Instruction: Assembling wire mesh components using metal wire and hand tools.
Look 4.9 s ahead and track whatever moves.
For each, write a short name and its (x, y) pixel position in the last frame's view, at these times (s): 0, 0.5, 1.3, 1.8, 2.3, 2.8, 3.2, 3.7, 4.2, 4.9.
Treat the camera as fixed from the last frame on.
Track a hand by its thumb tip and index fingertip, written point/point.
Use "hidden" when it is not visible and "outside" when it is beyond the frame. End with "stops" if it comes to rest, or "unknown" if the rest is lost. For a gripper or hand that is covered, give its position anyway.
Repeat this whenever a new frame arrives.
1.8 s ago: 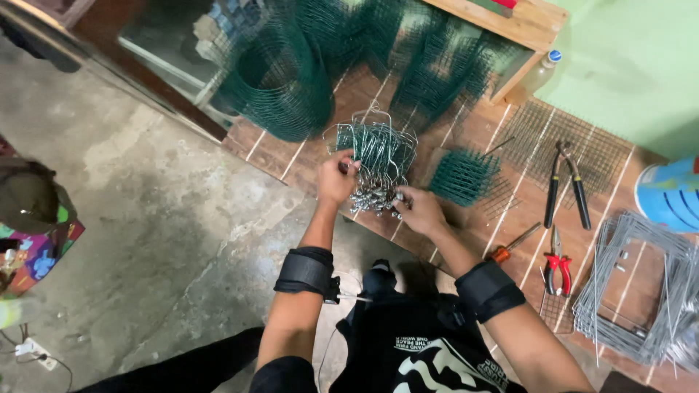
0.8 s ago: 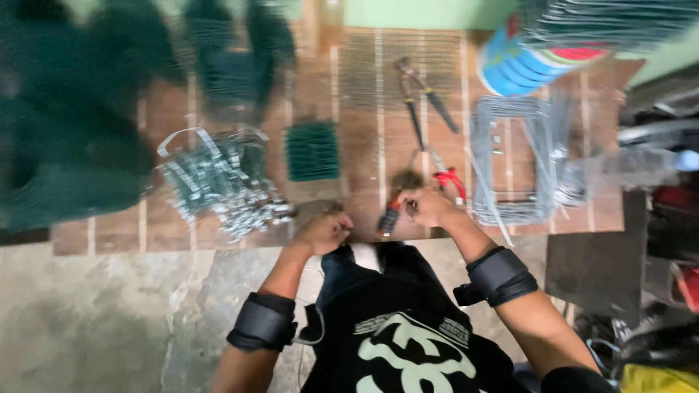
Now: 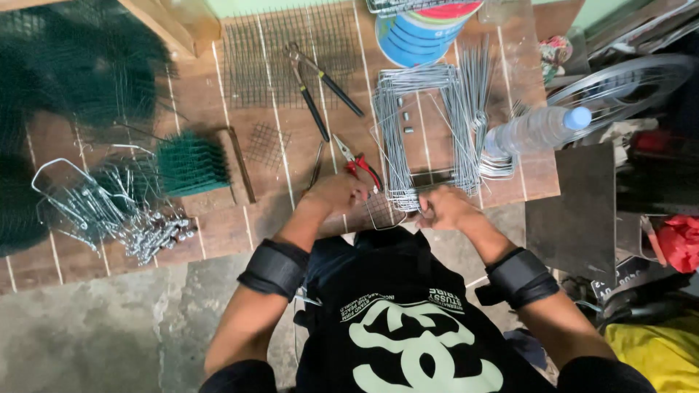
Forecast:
bent silver wire frame: (391, 214) (404, 212) (391, 230) (384, 206) (341, 124) (336, 72) (357, 69) (363, 61) (364, 57) (371, 85)
small wire mesh piece: (375, 211) (385, 205) (379, 217) (379, 193) (335, 131) (331, 87) (356, 78) (363, 67) (365, 65) (371, 84)
left hand: (352, 201)/(362, 197) (380, 237)/(397, 222) (362, 252)/(366, 247) (353, 218)/(363, 209) (312, 125)/(303, 118) (288, 82)/(297, 62) (329, 118)/(331, 93) (336, 111)/(336, 84) (335, 104)/(342, 90) (353, 126)/(363, 106)
right hand: (419, 227)/(429, 210) (429, 212)/(431, 209) (433, 220)/(439, 216) (430, 217)/(444, 208) (377, 154)/(379, 124) (386, 121)/(378, 123) (397, 112)/(388, 115) (402, 106)/(397, 102) (406, 100)/(401, 97) (391, 120)/(388, 132)

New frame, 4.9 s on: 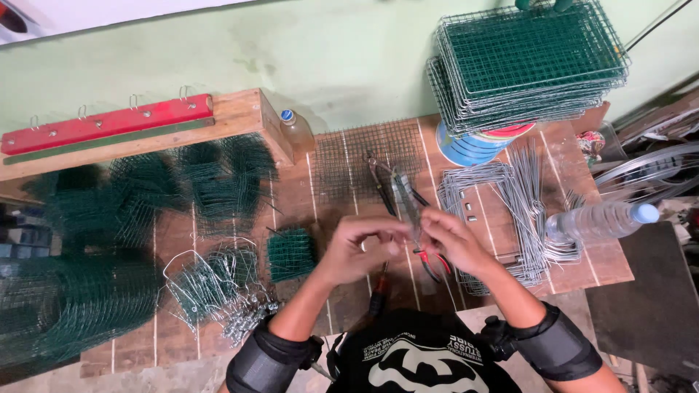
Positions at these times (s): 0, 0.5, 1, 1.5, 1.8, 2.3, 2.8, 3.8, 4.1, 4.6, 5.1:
bent silver wire frame: (405, 202) (408, 202) (414, 199) (413, 197) (417, 201) (422, 201) (420, 199) (409, 167) (406, 169) (396, 189) (390, 193)
small wire mesh piece: (405, 202) (409, 204) (416, 202) (416, 203) (417, 204) (422, 204) (420, 202) (408, 168) (405, 172) (396, 191) (391, 196)
left hand: (400, 249)/(407, 230) (400, 221)/(395, 196) (399, 211)/(385, 169) (400, 234)/(399, 211) (397, 231)/(393, 206) (401, 235)/(397, 207) (397, 233)/(391, 203) (381, 189)/(363, 163) (371, 200)/(359, 173) (362, 220)/(373, 213) (370, 226)/(374, 218)
right hand: (425, 223)/(424, 233) (417, 242)/(413, 268) (469, 224)/(450, 219) (449, 222)/(444, 219) (458, 223)/(448, 221) (445, 225)/(445, 226) (448, 222)/(441, 223) (428, 200)/(433, 201) (432, 197)/(438, 196) (422, 214)/(424, 213) (418, 215)/(421, 215)

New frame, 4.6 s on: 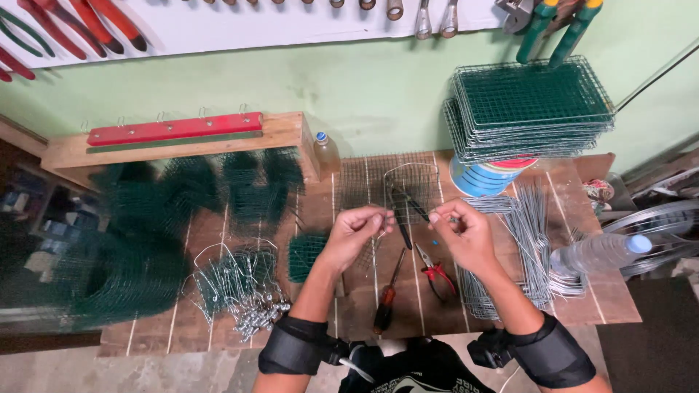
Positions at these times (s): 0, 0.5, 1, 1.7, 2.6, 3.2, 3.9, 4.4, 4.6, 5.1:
bent silver wire frame: (412, 193) (406, 198) (409, 203) (404, 193) (400, 202) (402, 208) (401, 219) (407, 224) (405, 221) (393, 228)
small wire mesh piece: (412, 195) (406, 201) (409, 205) (405, 196) (400, 204) (403, 212) (403, 223) (406, 229) (405, 225) (393, 230)
left hand: (380, 218)/(390, 213) (386, 225)/(390, 219) (387, 209)/(385, 206) (388, 211)/(382, 214) (388, 224)/(383, 219) (390, 231)/(386, 228) (387, 229)/(382, 229) (387, 234)/(388, 215) (384, 234)/(385, 214) (380, 224)/(375, 202)
right hand: (433, 217)/(435, 216) (430, 220)/(433, 220) (424, 224)/(429, 220) (419, 218)/(423, 218) (417, 221)/(421, 220) (422, 228)/(421, 228) (425, 235)/(426, 228) (427, 239)/(431, 235) (428, 240)/(429, 232) (422, 239)/(426, 236)

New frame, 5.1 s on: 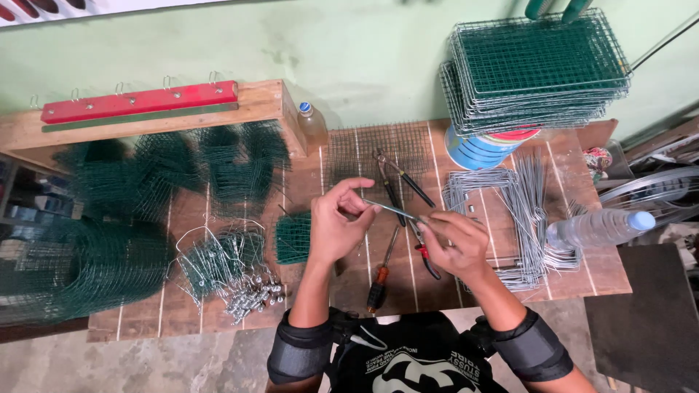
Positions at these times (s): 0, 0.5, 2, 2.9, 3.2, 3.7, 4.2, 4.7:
bent silver wire frame: (391, 212) (405, 223) (407, 197) (399, 192) (404, 191) (408, 190) (412, 194) (414, 193)
small wire mesh piece: (391, 214) (404, 225) (405, 201) (399, 196) (403, 195) (408, 194) (412, 197) (414, 195)
left hand: (377, 207)/(371, 184) (370, 244)/(375, 233) (378, 203)/(371, 197) (375, 210)/(370, 198) (383, 215)/(376, 201) (381, 208)/(377, 194) (387, 210)/(381, 199) (389, 209)/(385, 197)
right hand: (423, 223)/(427, 220) (427, 229)/(432, 222) (425, 211)/(433, 207) (428, 213)/(425, 207) (429, 206)/(428, 207) (432, 208)/(432, 206) (434, 210)/(439, 211) (438, 211)/(440, 203)

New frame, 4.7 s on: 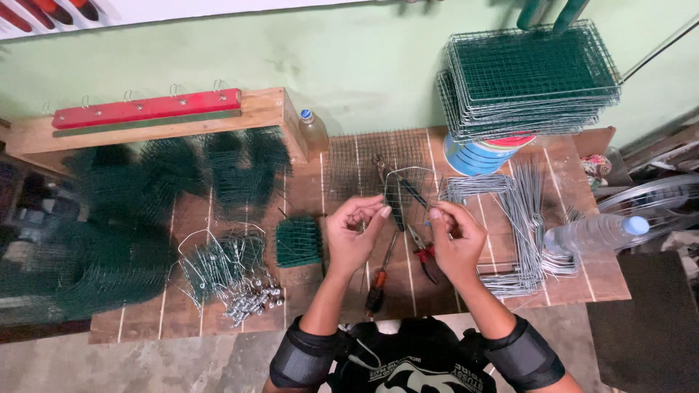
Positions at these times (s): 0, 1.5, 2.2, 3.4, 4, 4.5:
bent silver wire frame: (410, 195) (415, 187) (406, 179) (419, 168) stops
small wire mesh piece: (410, 198) (416, 189) (406, 182) (419, 169) stops
left hand: (385, 211)/(382, 199) (392, 194)/(394, 190) (382, 188)/(385, 187) (399, 179)/(396, 177) (396, 178)/(392, 168) (390, 178)/(385, 174)
right hand: (434, 213)/(436, 205) (445, 206)/(446, 196) (434, 196)/(438, 192) (444, 182)/(443, 182) (441, 181)/(441, 183) (443, 177)/(444, 170)

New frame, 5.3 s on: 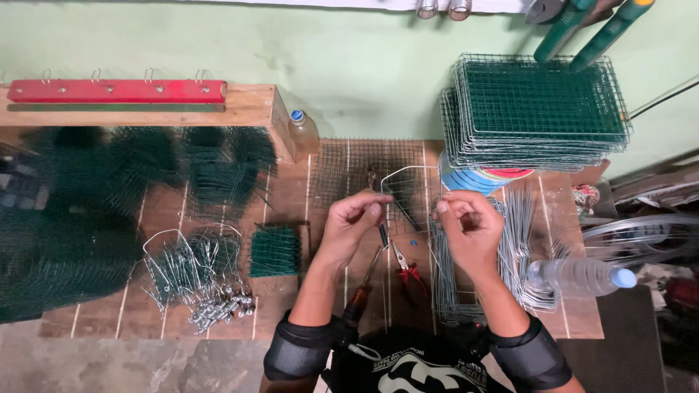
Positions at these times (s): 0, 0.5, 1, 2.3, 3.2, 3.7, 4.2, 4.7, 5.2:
bent silver wire frame: (413, 193) (407, 198) (417, 190) (360, 187) (361, 191) (363, 170) (374, 168) (375, 180) (370, 170)
small wire mesh piece: (413, 196) (408, 201) (417, 191) (353, 185) (351, 190) (355, 170) (369, 167) (367, 181) (361, 173)
left hand: (380, 208)/(389, 201) (383, 199)/(385, 196) (403, 220)/(396, 187) (361, 210)/(374, 225) (370, 199)/(369, 191) (379, 180)/(378, 171) (398, 185)/(393, 170) (397, 193)/(392, 183) (379, 179)/(384, 170)
right hand: (443, 205)/(446, 197) (437, 213)/(442, 205) (450, 200)/(454, 191) (424, 183)/(434, 165) (394, 205)/(397, 204) (397, 207)/(417, 203) (404, 199)/(433, 202) (413, 199)/(433, 198) (433, 184)/(424, 174)

